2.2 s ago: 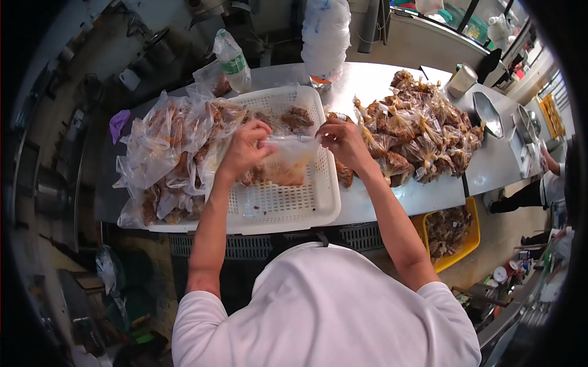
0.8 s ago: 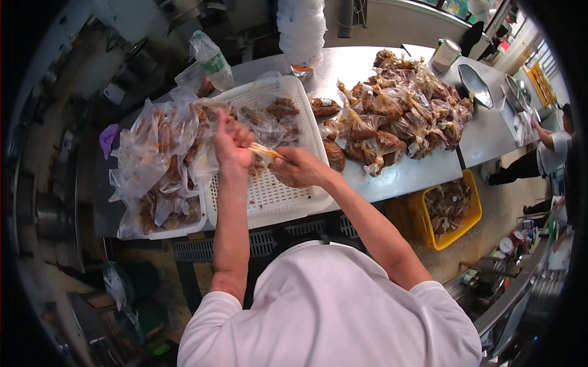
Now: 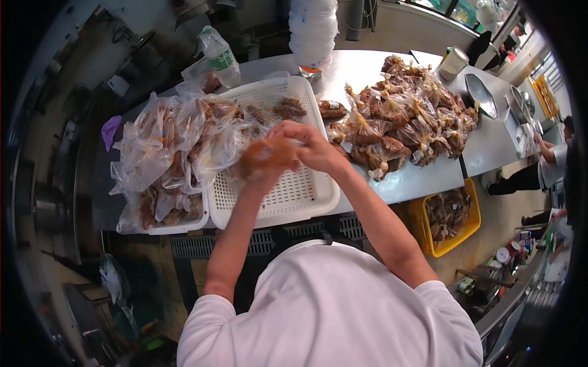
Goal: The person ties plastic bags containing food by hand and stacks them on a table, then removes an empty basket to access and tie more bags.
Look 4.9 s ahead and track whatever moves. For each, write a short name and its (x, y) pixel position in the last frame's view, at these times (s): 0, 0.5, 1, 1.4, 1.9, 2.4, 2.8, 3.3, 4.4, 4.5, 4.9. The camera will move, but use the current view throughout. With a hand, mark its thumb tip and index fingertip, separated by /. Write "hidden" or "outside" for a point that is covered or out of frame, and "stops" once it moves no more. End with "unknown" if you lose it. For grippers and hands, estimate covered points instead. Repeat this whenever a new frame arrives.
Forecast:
clear plastic bag of meat: (266, 158) (284, 152) (321, 157) (325, 142) (331, 126) (335, 111) stops
clear plastic bag of meat: (288, 109) (288, 109) (288, 109) (288, 109) (295, 103) (292, 148) (310, 149) (305, 151) (260, 147) (275, 166) (284, 161)
left hand: (294, 159)/(303, 154) (278, 139)/(270, 123) (329, 153)/(326, 147) (277, 76)/(273, 72) (292, 63)/(285, 69) (288, 130)/(283, 121) (317, 134)/(317, 123) (300, 154)/(285, 122) (314, 176)/(319, 178) (282, 157)/(284, 152) (287, 157)/(283, 129)
right hand: (276, 148)/(276, 145) (290, 142)/(291, 138) (323, 153)/(328, 145) (358, 122)/(366, 106) (305, 98)/(323, 82) (294, 128)/(301, 125) (289, 174)/(290, 128) (302, 139)/(295, 132) (282, 145)/(279, 144) (273, 151)/(270, 148) (288, 141)/(284, 134)

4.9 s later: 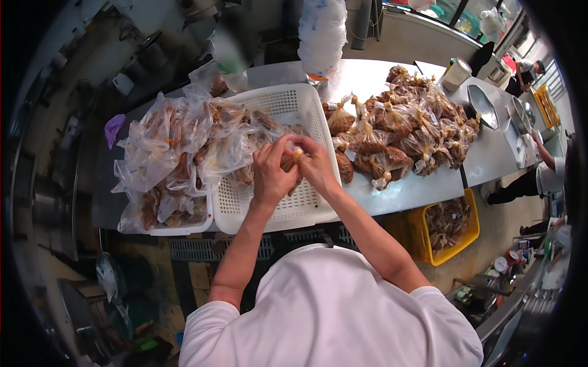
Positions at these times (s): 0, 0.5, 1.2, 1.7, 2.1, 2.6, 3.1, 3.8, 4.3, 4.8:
clear plastic bag of meat: (290, 167) (303, 168) (363, 107) (343, 94) stops
clear plastic bag of meat: hidden (234, 150) (227, 154) (250, 183) (276, 176) (294, 166) (304, 163) (317, 146) (294, 178) (306, 168)
left hand: (296, 163)/(293, 135) (307, 159)/(309, 150) (223, 171)/(220, 163) (210, 160)/(208, 152) (264, 164)/(262, 155) (279, 155)/(294, 135) (298, 154)/(290, 123) (317, 166)/(305, 124) (235, 123)/(246, 124) (286, 179)/(274, 177)
right hand: (296, 148)/(293, 140) (312, 160)/(315, 157) (342, 133)/(348, 117) (253, 157)/(258, 150) (284, 154)/(288, 153) (320, 140)/(323, 134) (325, 138)/(327, 133) (328, 130)/(316, 131) (282, 170)/(290, 177) (303, 162)/(307, 160)

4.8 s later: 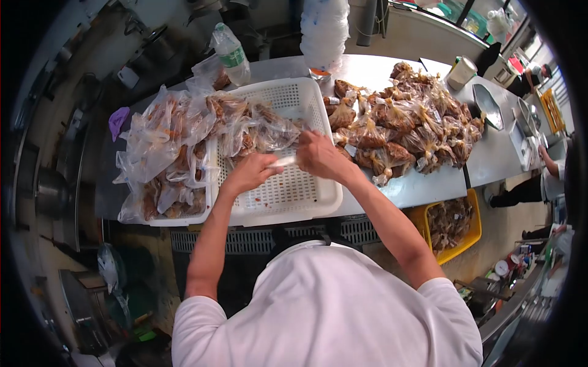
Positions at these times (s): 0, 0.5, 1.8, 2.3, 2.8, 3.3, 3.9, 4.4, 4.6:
clear plastic bag of meat: (303, 161) (282, 169) (325, 136) (352, 121) (352, 121) hidden hidden hidden hidden
clear plastic bag of meat: hidden hidden (240, 135) (252, 132) (273, 177) (314, 154) (297, 173) (302, 161) (258, 146)
left hand: (283, 172)/(272, 169) (276, 149)/(277, 141) (315, 156)/(312, 151) (231, 127)/(235, 118) (282, 170)/(272, 165) (320, 162)/(289, 110) (228, 109)/(233, 112) (283, 162)/(284, 167) (303, 180)/(316, 186)
right hand: (301, 155)/(306, 153) (273, 144)/(273, 147) (344, 132)/(344, 127) (276, 137)/(273, 113) (282, 162)/(283, 154) (306, 144)/(303, 138) (284, 163)/(290, 169) (304, 159)/(303, 156) (279, 146)/(278, 143)

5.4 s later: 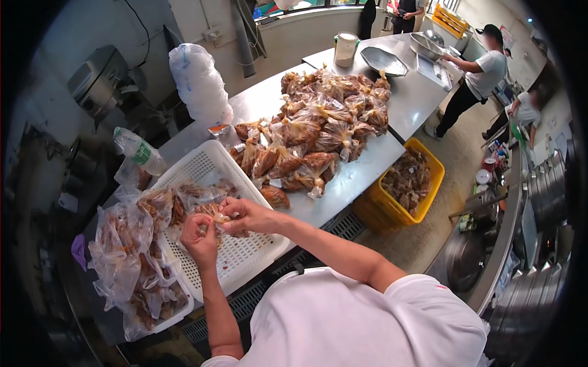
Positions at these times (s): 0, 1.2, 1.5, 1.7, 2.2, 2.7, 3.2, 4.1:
clear plastic bag of meat: (225, 225) (264, 161) stops
clear plastic bag of meat: hidden (198, 207) (198, 207) (212, 202) (207, 213) (253, 238) (241, 241) (248, 211)
left hand: (212, 221)/(207, 223) (203, 237)/(197, 232) (186, 220)/(177, 212) (206, 210)/(200, 201) (202, 200)/(199, 196) (241, 225)/(227, 223) (235, 246)/(221, 247) (236, 221)/(216, 202)
right hand: (222, 229)/(223, 226) (273, 157)/(267, 148) (240, 183)/(233, 168) (232, 202)/(225, 187) (231, 219)/(223, 206) (237, 218)/(227, 206) (251, 214)/(254, 206) (238, 209)/(237, 205)

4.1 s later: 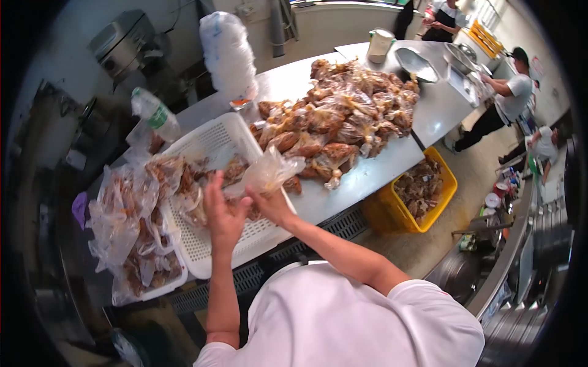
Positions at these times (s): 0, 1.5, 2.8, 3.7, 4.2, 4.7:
clear plastic bag of meat: (260, 191) (224, 178) (253, 198) (287, 146) stops
clear plastic bag of meat: hidden hidden (194, 205) (231, 218) (225, 204) (247, 197)
left hand: (247, 199)/(229, 176) (220, 205)/(238, 209) (259, 199)/(255, 199) (216, 224)/(208, 221) (219, 203)/(216, 197) (238, 194)/(211, 176)
right hand: (249, 187)/(250, 183) (222, 192)/(221, 187) (251, 205)/(250, 195) (230, 207)/(219, 200) (222, 203)/(218, 179) (240, 180)/(234, 181)

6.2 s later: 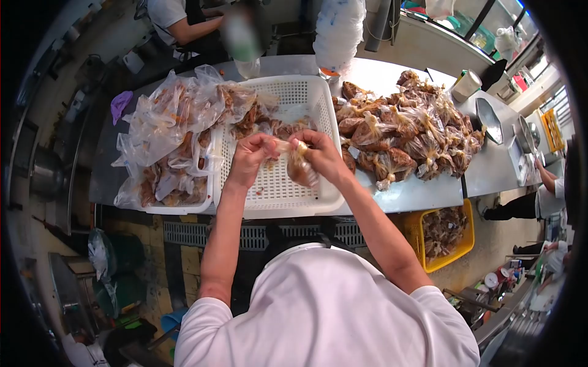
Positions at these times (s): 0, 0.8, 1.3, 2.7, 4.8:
clear plastic bag of meat: (300, 165) (313, 169) (379, 128) hidden hidden
clear plastic bag of meat: hidden (254, 144) (254, 144) (298, 166) (292, 155)
left hand: (276, 148)/(278, 135) (315, 164)/(309, 156) (277, 150)/(271, 135) (252, 151)/(250, 148) (288, 136)/(292, 125)
right hand: (293, 145)/(293, 145) (311, 164)/(314, 159) (394, 123)/(400, 114) (325, 137)/(324, 132) (293, 141)/(293, 142)

